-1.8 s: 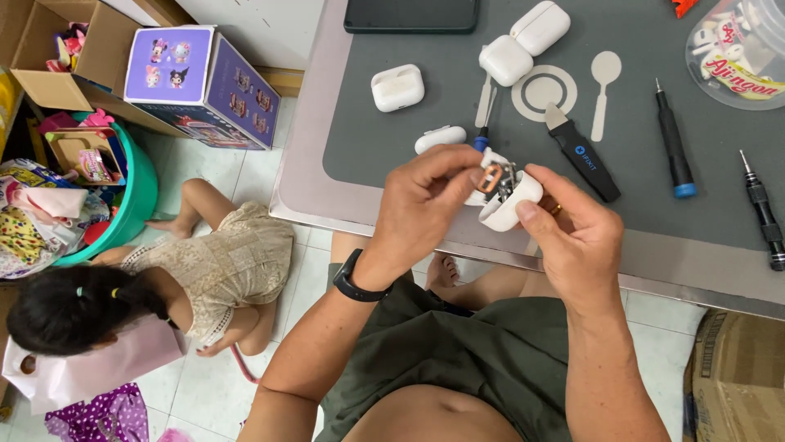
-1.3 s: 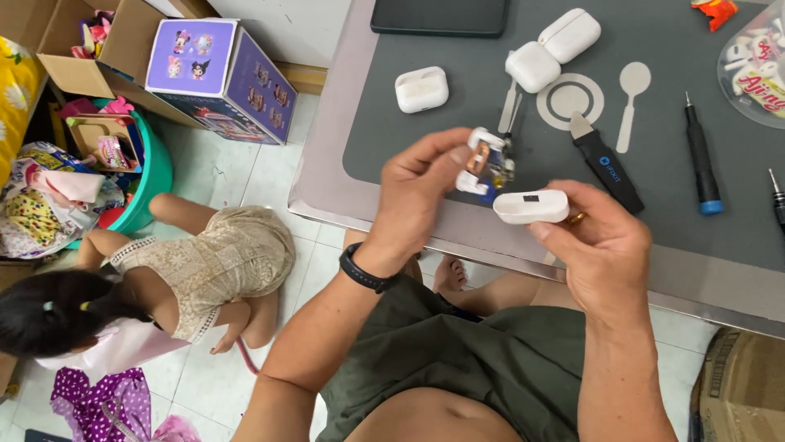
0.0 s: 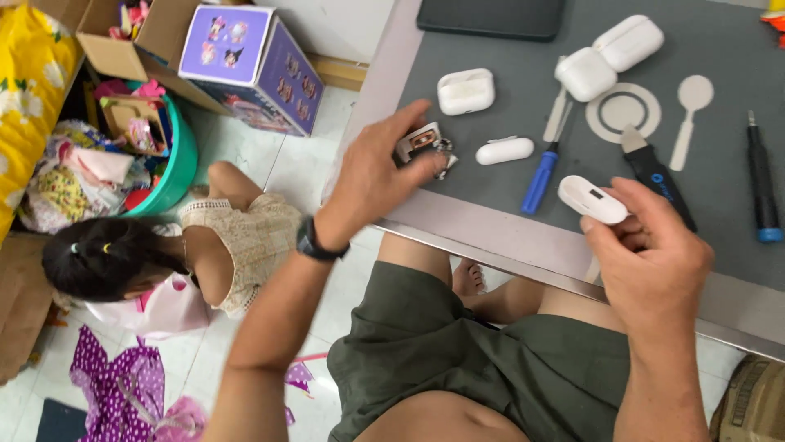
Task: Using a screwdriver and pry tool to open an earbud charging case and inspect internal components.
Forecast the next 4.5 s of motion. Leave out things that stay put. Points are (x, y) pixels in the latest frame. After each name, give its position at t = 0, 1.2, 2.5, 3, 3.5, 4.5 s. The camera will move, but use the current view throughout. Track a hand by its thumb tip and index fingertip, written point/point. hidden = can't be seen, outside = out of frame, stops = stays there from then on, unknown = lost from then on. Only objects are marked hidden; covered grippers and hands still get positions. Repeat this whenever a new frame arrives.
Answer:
white earbud case outer shell: (592, 200) (605, 177) stops
white earbud case outer shell: (466, 97) (550, 83) (523, 60) (486, 200) (489, 205) (468, 230)
white earbud case lid: (465, 79) (554, 51) (537, 18) (481, 168) (489, 177) (472, 199)
small flat metal pry tool: hidden (631, 214) (631, 214) (631, 214) (618, 215) (626, 298)
left hand: (441, 161)/(426, 103) (541, 68)/(567, 30) (525, 6)/outside (504, 179)/(496, 143) (489, 183)/(494, 165) (465, 186)/(471, 197)
right hand: (597, 220)/(614, 184) (551, 108)/(558, 73) (557, 111)/(571, 68) (761, 243)/(780, 220) (610, 222)/(624, 205) (614, 288)/(624, 283)

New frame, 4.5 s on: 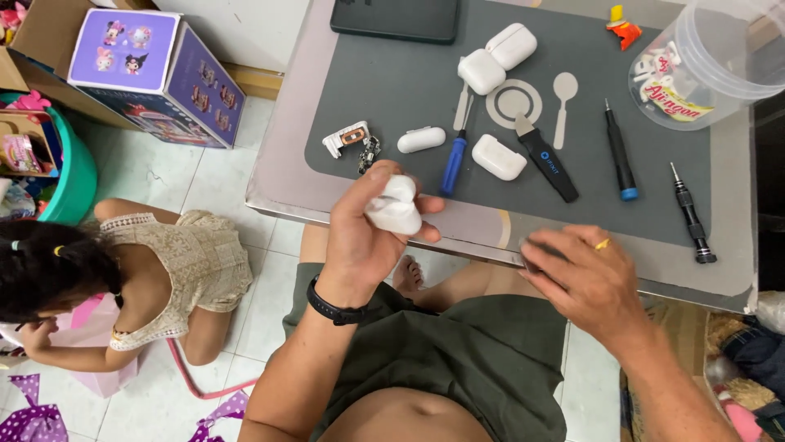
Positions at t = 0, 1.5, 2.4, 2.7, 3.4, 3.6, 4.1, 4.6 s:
white earbud case outer shell: (394, 216) (446, 213) (404, 217) (408, 215) (425, 226) (432, 225) stops
white earbud case lid: (395, 188) (447, 204) (412, 199) (414, 201) (425, 207) (431, 207) stops
small flat metal pry tool: (530, 260) (449, 237) (471, 232) (459, 239) (453, 252) (464, 244) (473, 224) (448, 241)
left hand: (386, 173)/(393, 184) (407, 162)/(475, 203) (433, 210)/(428, 197) (413, 231)/(418, 190) (412, 212)/(430, 194) (420, 213)/(435, 192) (418, 209)/(437, 192) (420, 214)/(444, 193)
right hand: (523, 257)/(529, 250) (458, 239)/(457, 232) (487, 212)/(469, 219) (471, 229)/(450, 228) (490, 249)/(468, 237) (478, 251)/(469, 234) (480, 237)/(471, 228) (454, 241)/(458, 231)

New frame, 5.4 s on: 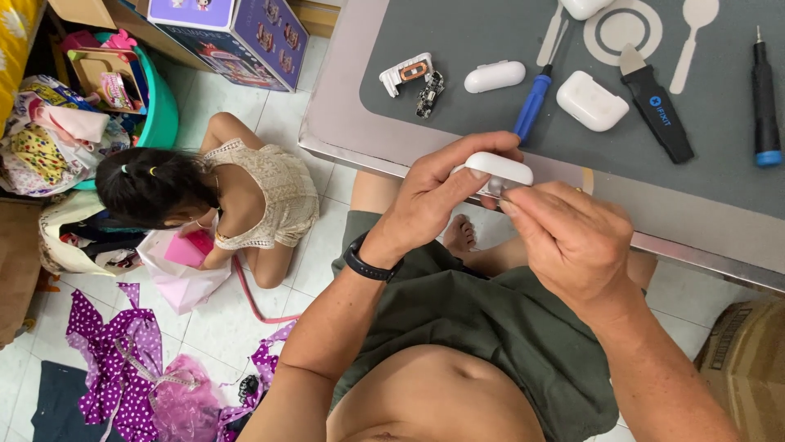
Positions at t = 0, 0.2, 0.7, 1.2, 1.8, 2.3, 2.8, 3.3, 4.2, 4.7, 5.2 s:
white earbud case outer shell: (488, 185) (489, 183) (496, 158) (509, 141) (513, 135) (513, 134) (509, 138) (505, 132) (497, 124) (497, 126) (490, 137)
white earbud case lid: (499, 167) (506, 162) (533, 146) (546, 131) (551, 124) (547, 119) (545, 125) (539, 121) (534, 109) (533, 109) (532, 124)
small flat metal pry tool: (494, 196) (494, 193) (526, 168) (539, 152) (550, 141) (554, 133) (550, 142) (537, 149) (558, 135) (686, 132) (690, 137)
left hand: (487, 169)/(516, 140) (491, 163)/(517, 139) (505, 183)/(533, 120) (508, 160)/(521, 124) (522, 149)/(529, 109) (518, 149)/(511, 95) (516, 149)/(511, 100) (514, 143)/(502, 98) (499, 122)/(497, 80) (499, 120)/(498, 100) (494, 140)/(500, 95)
right hand: (515, 199)/(511, 196) (513, 199)/(505, 199) (529, 175)/(529, 183) (530, 164)/(524, 197) (541, 149)/(518, 181) (546, 143)/(535, 176) (537, 164)/(534, 191) (539, 166)/(533, 197) (555, 145)/(546, 177) (672, 127)/(711, 190) (513, 164)/(537, 100)

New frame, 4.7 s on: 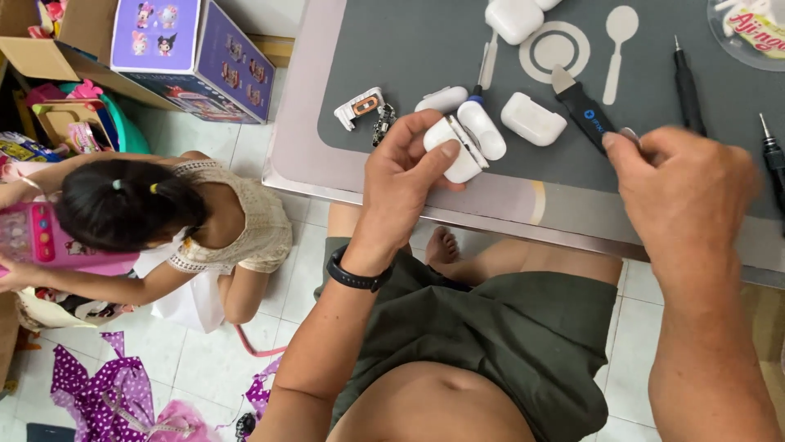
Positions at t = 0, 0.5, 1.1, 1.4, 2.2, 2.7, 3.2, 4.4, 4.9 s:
white earbud case outer shell: (450, 150) (444, 161) (457, 173) (453, 173) (454, 167) (392, 38) (375, 42) stops
white earbud case lid: (482, 130) (483, 144) (489, 125) (481, 126) (497, 120) (554, 37) outside outside outside
case inner assembly with black circuit board: (467, 141) (463, 154) (477, 156) (465, 151) (475, 146) (523, 69) outside outside outside
left hand: (451, 144)/(449, 124) (449, 163)/(450, 119) (459, 180)/(446, 110) (461, 178)/(447, 109) (459, 181)/(446, 108) (394, 32)/(396, 0) outside outside outside
right hand: (617, 131)/(659, 187) (471, 183)/(485, 121) (511, 136)/(516, 107) (488, 153)/(486, 145) (494, 148)/(500, 141) (548, 73)/(552, 70) outside outside (538, 3)/outside

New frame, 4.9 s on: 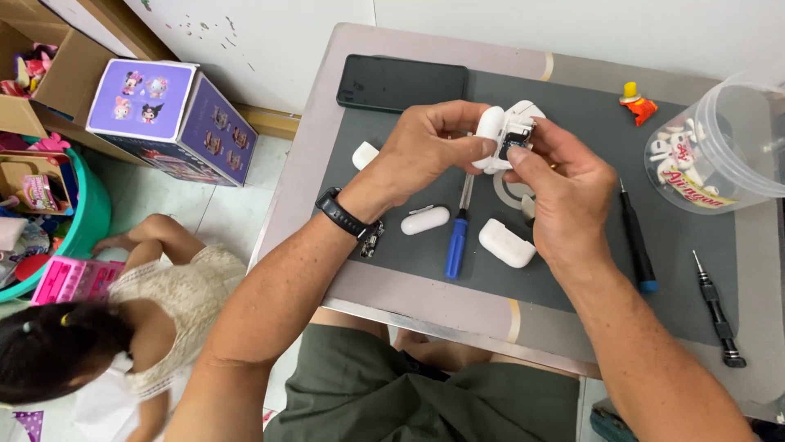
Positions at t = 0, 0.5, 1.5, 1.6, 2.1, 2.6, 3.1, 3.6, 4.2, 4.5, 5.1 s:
case inner assembly with copper coil: (370, 239) (370, 239) (370, 239) (370, 239) (370, 239) (370, 239) (370, 239) (370, 239) (370, 239) (347, 224) (355, 237)
white earbud case lid: (488, 133) (490, 130) (484, 125) (477, 125) (397, 126) (302, 252) (314, 258) (298, 255) (291, 260) (271, 255) (316, 223)
case inner assembly with black circuit board: (513, 142) (517, 141) (509, 143) (504, 146) (429, 167) (438, 158) stops
left hand: (496, 148)/(501, 115) (502, 148)/(506, 115) (490, 139)/(496, 110) (483, 137)/(488, 105) (405, 148)/(410, 104) (305, 261)/(304, 226) (322, 272)/(306, 230) (304, 270)/(290, 230) (295, 269)/(290, 233) (276, 263)/(262, 229) (320, 230)/(326, 199)
right hand: (509, 150)/(530, 118) (512, 151)/(533, 122) (511, 151)/(525, 124) (505, 152)/(523, 124) (427, 170)/(428, 148) (504, 210)/(499, 210) (550, 321)/(546, 316) (528, 301)/(520, 299) (465, 259)/(463, 245) (336, 250)/(361, 200) (347, 247)/(348, 204)

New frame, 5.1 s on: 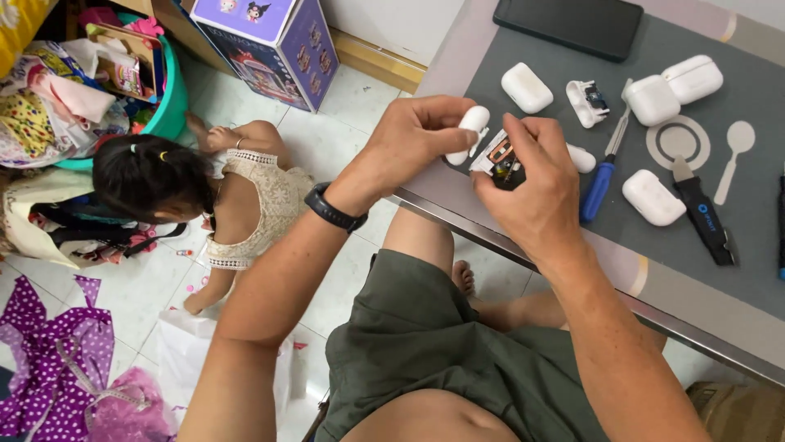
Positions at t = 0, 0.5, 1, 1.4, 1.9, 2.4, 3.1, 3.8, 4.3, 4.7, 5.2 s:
case inner assembly with copper coil: (498, 157) (519, 183) (531, 169) (534, 169) (534, 173) (534, 176) (538, 177) (539, 186) (539, 192) (545, 182) (538, 196)
white earbud case lid: (467, 133) (505, 165) (508, 156) (515, 160) (515, 163) (514, 169) (520, 170) (517, 177) (519, 183) (527, 173) (519, 167)
left hand: (474, 139)/(482, 111) (518, 184)/(520, 148) (522, 167)/(515, 140) (532, 171)/(520, 145) (530, 172)/(518, 154) (530, 182)/(519, 168) (535, 185)/(526, 164) (528, 191)/(518, 179) (530, 196)/(529, 172) (533, 167)/(537, 155) (531, 190)/(562, 145)
right hand: (481, 169)/(507, 119) (498, 187)/(533, 149) (513, 189)/(545, 139) (515, 187)/(550, 138) (525, 187)/(549, 147) (527, 189)/(545, 147) (534, 185)/(552, 152) (535, 191)/(548, 161) (535, 196)/(547, 160) (548, 182)/(555, 143) (541, 164)/(520, 149)

